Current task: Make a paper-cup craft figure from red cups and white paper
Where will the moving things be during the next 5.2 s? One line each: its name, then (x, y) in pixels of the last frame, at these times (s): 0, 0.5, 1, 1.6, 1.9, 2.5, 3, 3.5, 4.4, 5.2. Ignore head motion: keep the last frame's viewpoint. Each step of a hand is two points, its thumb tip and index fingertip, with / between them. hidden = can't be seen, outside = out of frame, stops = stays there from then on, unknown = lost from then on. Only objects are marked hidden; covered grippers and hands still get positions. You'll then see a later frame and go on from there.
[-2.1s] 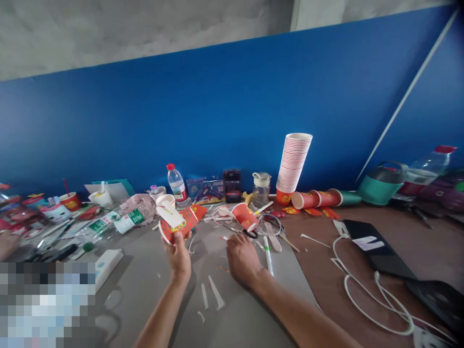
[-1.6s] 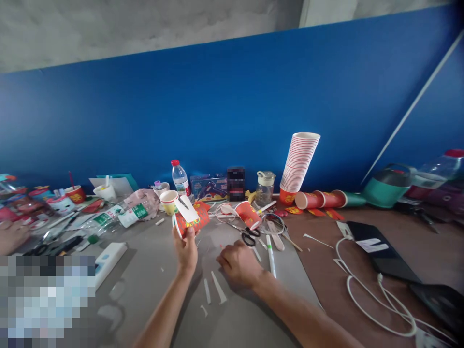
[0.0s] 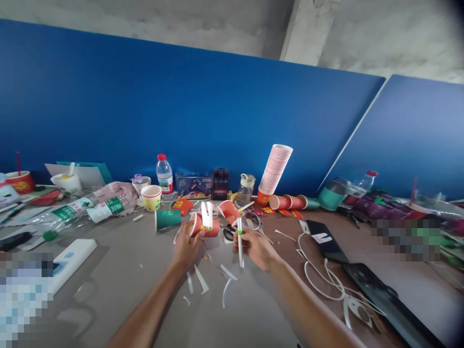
red paper cup with white ears: (205, 225) (205, 226) (205, 226) (209, 230) (210, 232) (200, 223) (184, 210) (175, 210) (180, 211) (196, 215)
white marker with lime green band: (240, 243) (234, 243) (238, 237) (240, 238) (239, 239) (235, 249) (235, 260) stops
white marker with teal tip: hidden hidden hidden hidden hidden hidden hidden hidden (212, 213) (238, 204)
cut red paper cup: (229, 212) (229, 212) (229, 212) (229, 212) (229, 212) (229, 212) (231, 212) (214, 218) (211, 236) (211, 236)
white paper rim rings: (211, 208) (211, 208) (211, 208) (211, 208) (211, 208) (211, 208) (211, 208) (191, 225) (200, 229) (200, 229)
left hand: (201, 230)/(199, 222) (202, 230)/(198, 220) (201, 230)/(198, 222) (201, 231)/(204, 233) (202, 233)/(205, 232) (193, 226)/(192, 230) (177, 220)/(178, 220) (170, 219)/(172, 218) (174, 220)/(177, 221) (184, 226)/(188, 224)
right hand: (239, 238)/(236, 238) (235, 234)/(232, 239) (242, 227)/(234, 233) (237, 232)/(232, 231) (234, 233)/(230, 235) (234, 240)/(230, 233) (237, 227)/(242, 213) (215, 233)/(220, 213) (224, 211)/(219, 211) (241, 215)/(239, 215)

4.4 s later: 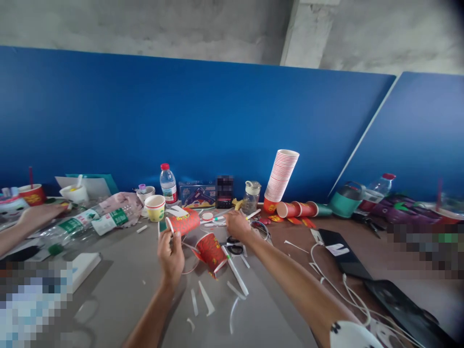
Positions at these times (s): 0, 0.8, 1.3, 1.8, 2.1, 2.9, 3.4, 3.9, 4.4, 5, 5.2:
red paper cup with white ears: (183, 223) (198, 227) (230, 240) (241, 248) (254, 222) (242, 238) (232, 244) (232, 252) stops
white marker with teal tip: (217, 222) (244, 213) (252, 231) (253, 237) (272, 227) (251, 239) (236, 248) (239, 235) (226, 243) (226, 250) (222, 263)
cut red paper cup: (212, 253) (212, 253) (212, 253) (212, 253) (215, 245) (190, 232) stops
left hand: (177, 233)/(180, 233) (188, 240)/(192, 237) (211, 253)/(212, 241) (216, 264)/(224, 252) (241, 289)/(248, 279) (223, 257)/(212, 228) (215, 249)/(211, 238) (215, 251)/(213, 239) (217, 255)/(211, 234) (210, 255)/(208, 243) (217, 266)/(220, 260)
right hand: (229, 220)/(225, 220) (247, 226)/(246, 226) (247, 245)/(238, 237) (251, 252)/(245, 251) (263, 233)/(262, 241) (244, 248)/(235, 237) (235, 253)/(233, 241) (249, 246)/(242, 240) (241, 251)/(233, 244) (242, 257)/(233, 254) (240, 268)/(231, 263)

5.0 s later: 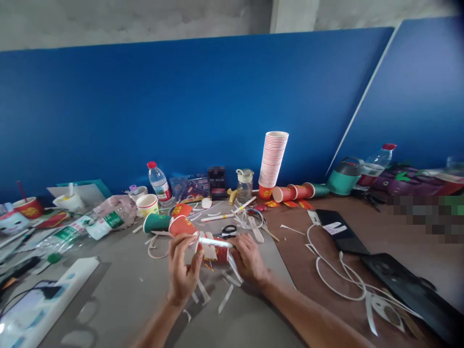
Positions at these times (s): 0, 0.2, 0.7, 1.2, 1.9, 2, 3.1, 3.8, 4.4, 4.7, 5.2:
red paper cup with white ears: (214, 251) (214, 251) (214, 251) (214, 251) (214, 251) (214, 251) (214, 251) (211, 233) (206, 234) (209, 236) (209, 236)
white marker with teal tip: (215, 243) (212, 255) (208, 250) (208, 247) (220, 251) (237, 247) (240, 233) (230, 221) (237, 242) (229, 252) (224, 257)
left hand: (199, 249)/(196, 238) (206, 259)/(210, 252) (207, 252)/(210, 249) (208, 249)/(209, 245) (215, 256)/(218, 248) (209, 252)/(212, 246) (192, 236)/(195, 235) (201, 242)/(202, 230) (207, 239)/(206, 233) (210, 241)/(210, 235) (213, 244)/(216, 236)
right hand: (232, 248)/(224, 246) (229, 259)/(221, 254) (226, 257)/(221, 245) (235, 245)/(230, 221) (232, 245)/(227, 242) (236, 246)/(230, 243) (229, 243)/(226, 227) (225, 223)/(223, 224) (228, 257)/(224, 229) (223, 267)/(214, 244) (220, 258)/(213, 245)

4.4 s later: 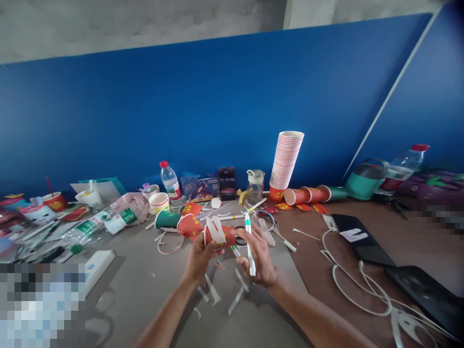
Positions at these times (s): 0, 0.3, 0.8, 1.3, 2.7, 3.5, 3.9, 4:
white marker with teal tip: (249, 244) (241, 254) (236, 258) (238, 257) (236, 266) stops
left hand: (217, 239)/(216, 233) (220, 241)/(220, 235) (224, 245)/(226, 236) (223, 245)/(224, 236) (215, 243)/(216, 238) (211, 238)/(216, 232) stops
right hand: (241, 259)/(236, 230) (235, 268)/(226, 245) (231, 259)/(224, 246) (232, 259)/(225, 246) (228, 262)/(220, 256) (229, 258)/(221, 254) stops

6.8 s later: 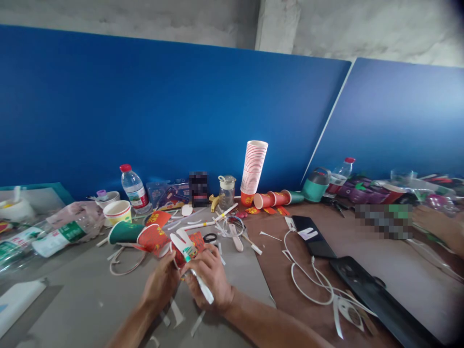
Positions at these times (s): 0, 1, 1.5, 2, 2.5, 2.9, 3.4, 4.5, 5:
red paper cup with white ears: hidden hidden hidden (185, 251) (183, 252) (186, 250) (184, 248) (182, 250) (182, 261)
white marker with teal tip: (199, 280) (201, 281) (201, 282) (205, 267) (211, 243) (209, 244) (228, 228) (277, 194) (292, 184)
stacked red cups with yellow ears: (272, 199) (272, 199) (272, 199) (272, 199) (272, 199) (272, 199) (272, 199) (269, 198) (275, 189)
right hand: (190, 275)/(184, 270) (190, 276)/(182, 270) (190, 275)/(184, 266) (196, 269)/(189, 254) (202, 255)/(203, 232) (201, 256)/(199, 236) (221, 236)/(219, 219) (280, 203)/(271, 192) (281, 198)/(281, 181)

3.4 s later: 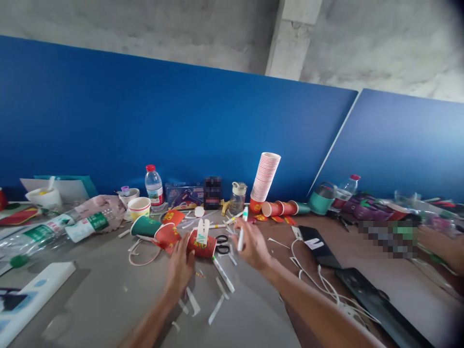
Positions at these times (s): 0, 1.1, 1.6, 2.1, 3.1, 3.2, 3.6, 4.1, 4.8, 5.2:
red paper cup with white ears: (202, 244) (203, 245) (204, 254) (199, 270) stops
white marker with teal tip: (243, 229) (285, 204) (302, 194) hidden hidden hidden hidden (318, 196) (304, 211) (299, 212)
stacked red cups with yellow ears: (280, 209) (277, 207) (285, 198) (237, 225) (230, 227) (233, 225) (274, 207) (305, 194) (301, 195) (282, 192)
green paper cup: (303, 208) (303, 208) (303, 208) (303, 208) (303, 208) (303, 208) (303, 208) (303, 208) (295, 211) (276, 204)
right hand: (236, 237)/(235, 220) (287, 212)/(279, 201) (292, 207)/(291, 191) (242, 224)/(242, 209) (234, 226)/(233, 212) (235, 229)/(237, 210) unknown

